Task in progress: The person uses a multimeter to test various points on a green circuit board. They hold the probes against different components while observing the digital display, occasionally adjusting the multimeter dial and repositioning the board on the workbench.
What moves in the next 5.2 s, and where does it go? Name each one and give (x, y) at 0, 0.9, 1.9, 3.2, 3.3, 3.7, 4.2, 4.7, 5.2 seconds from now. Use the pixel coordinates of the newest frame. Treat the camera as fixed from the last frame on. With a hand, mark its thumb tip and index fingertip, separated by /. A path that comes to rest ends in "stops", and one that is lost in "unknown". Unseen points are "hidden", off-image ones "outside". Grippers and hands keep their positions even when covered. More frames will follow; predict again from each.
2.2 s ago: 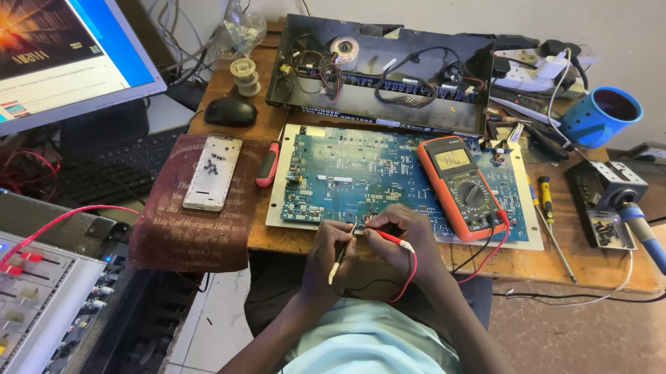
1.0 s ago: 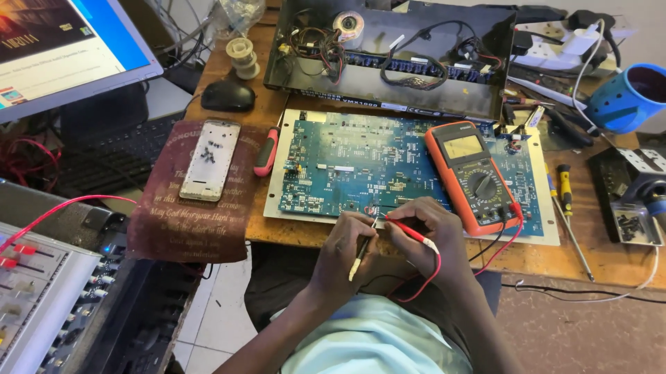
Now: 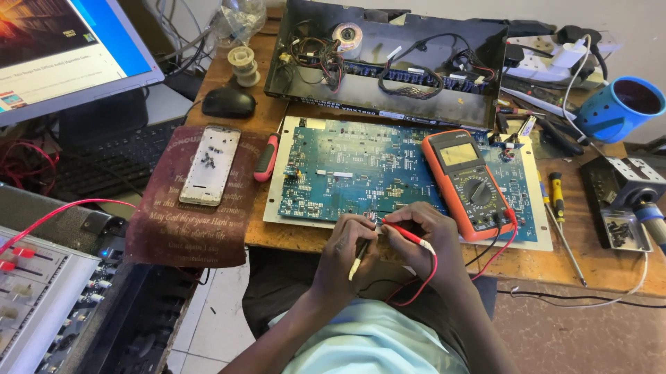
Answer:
red test probe: (407, 234) (407, 234) (416, 225) (413, 225) (413, 224) (450, 247) stops
black test probe: (361, 252) (359, 252) (363, 244) (363, 240) (363, 239) (382, 249) (399, 228) stops
left hand: (374, 243)/(373, 242) (372, 243)/(371, 241) (372, 231)/(373, 233) (373, 230)/(374, 231) (373, 229)/(373, 231) (401, 240)/(400, 244) (415, 232)/(414, 227) stops
right hand: (386, 228)/(387, 223) (382, 228)/(385, 222) (391, 222)/(392, 213) (389, 222)/(388, 212) (390, 222)/(389, 212) (439, 231)/(444, 228) (428, 229)/(438, 231) stops

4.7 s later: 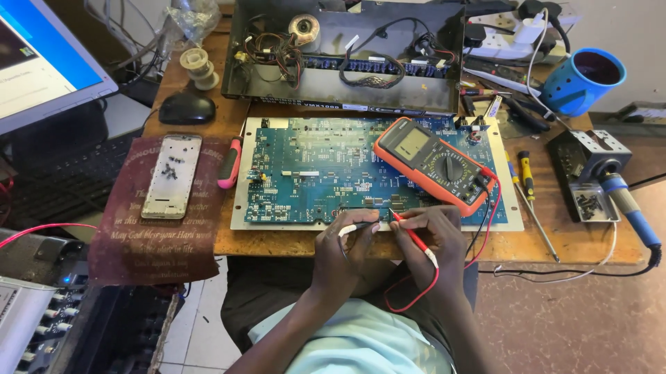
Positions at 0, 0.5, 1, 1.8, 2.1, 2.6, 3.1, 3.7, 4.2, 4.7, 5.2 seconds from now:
orange digital multimeter: (433, 166) (433, 166) (433, 166) (433, 166) (433, 166) (433, 166) (433, 166) (439, 155) (442, 151) (430, 130) (425, 135)
red test probe: (414, 237) (414, 237) (414, 237) (414, 238) (414, 238) (415, 239) (418, 238) (461, 212) (489, 209) (492, 173) (464, 214)
black test probe: (360, 225) (360, 227) (361, 227) (361, 225) (360, 225) (359, 226) (360, 226) (372, 171) (385, 132) (370, 127) (362, 203)
left hand: (379, 224)/(376, 221) (380, 226)/(376, 223) (380, 226)/(377, 223) (380, 223)/(377, 222) (378, 222)/(375, 221) (378, 225)/(375, 222) (379, 225)/(376, 222) (378, 167)/(391, 154) (411, 150)/(392, 116) (395, 139)/(373, 111) (380, 201)/(384, 192)
right hand: (393, 223)/(401, 228) (391, 224)/(399, 226) (393, 224)/(400, 228) (392, 226)/(398, 230) (393, 226)/(399, 231) (391, 227)/(397, 231) (397, 225)/(403, 228) (434, 199)/(445, 191) (476, 184)/(483, 181) (473, 153)/(482, 146) (437, 199)/(445, 191)

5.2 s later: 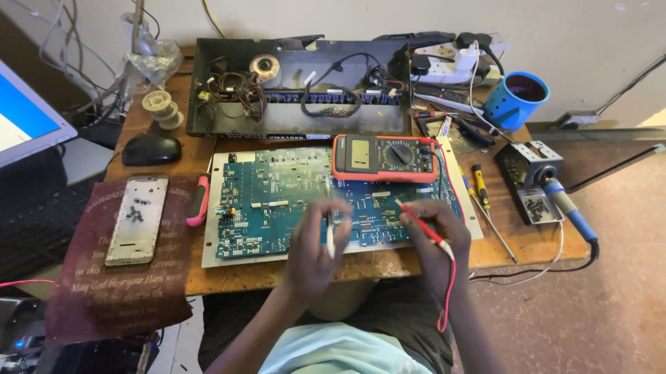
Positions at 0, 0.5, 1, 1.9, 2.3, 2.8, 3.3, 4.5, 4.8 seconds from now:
red test probe: (426, 228) (416, 240) (422, 240) (414, 253) (412, 253) (413, 253) (413, 252) (442, 186) (437, 186)
black test probe: (330, 226) (336, 268) (339, 268) (348, 252) (349, 256) (349, 255) (350, 254) (330, 142) (336, 131)
left hand: (346, 223)/(350, 214) (348, 261)/(351, 254) (348, 263)/(357, 261) (361, 255)/(368, 242) (358, 259)/(367, 244) (359, 260)/(369, 244) (360, 258)/(371, 247) (336, 138)/(346, 125) (344, 126)/(355, 116)
right hand: (400, 216)/(406, 208) (393, 228)/(396, 222) (395, 230)/(397, 225) (389, 250)/(383, 246) (388, 250)/(381, 246) (388, 251)/(382, 247) (387, 250)/(382, 246) (427, 169)/(436, 164) (420, 168)/(430, 165)

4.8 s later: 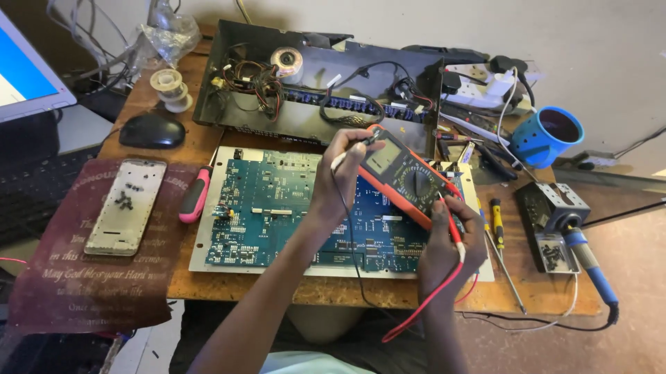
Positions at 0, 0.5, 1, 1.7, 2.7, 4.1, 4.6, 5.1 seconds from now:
orange digital multimeter: (407, 179) (416, 155) (411, 153) (410, 160) stops
red test probe: (453, 226) (432, 224) (420, 234) (422, 287) (424, 293) (424, 294) (424, 295) (433, 293)
black test probe: (353, 151) (381, 96) (383, 114) (362, 282) (354, 297) stops
left hand: (362, 147)/(375, 136) (395, 95)/(409, 92) (399, 114)/(401, 102) (373, 278)/(384, 263) (374, 299)/(376, 288) (368, 294)/(378, 287) (367, 285)/(378, 285) (365, 288)/(377, 288)
right hand: (437, 203)/(447, 202) (420, 206)/(425, 201) (403, 217)/(409, 211) (398, 271)/(398, 270) (393, 282)/(391, 281) (393, 282)/(391, 281) (390, 284)/(390, 283) (397, 278)/(399, 280)

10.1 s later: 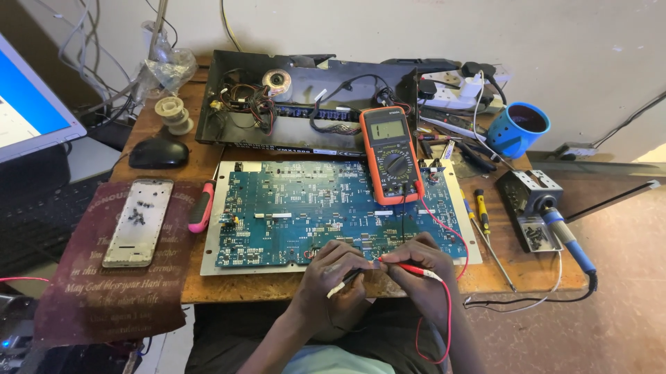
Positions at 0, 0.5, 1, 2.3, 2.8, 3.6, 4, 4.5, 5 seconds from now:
red test probe: (410, 268) (413, 267) (436, 268) (424, 280) (424, 281) (425, 286) (423, 286) (434, 285) (432, 282)
black test probe: (349, 278) (349, 277) (354, 279) (372, 276) (372, 276) (371, 278) (371, 277) (374, 274) (383, 264)
left hand: (359, 272)/(369, 270) (361, 272)/(370, 270) (370, 273)/(375, 262) (386, 273)/(390, 265) (384, 274)/(390, 266) (384, 273)/(390, 269) (384, 275)/(391, 269) (390, 272)/(392, 263) (394, 267)/(400, 255)
right hand: (381, 264)/(383, 263) (382, 264)/(385, 261) (410, 256)/(413, 255) (402, 266)/(411, 272) (402, 266)/(413, 273) (401, 269)/(411, 274) (401, 271)/(411, 276) (414, 266)/(424, 276) (408, 265)/(419, 271)

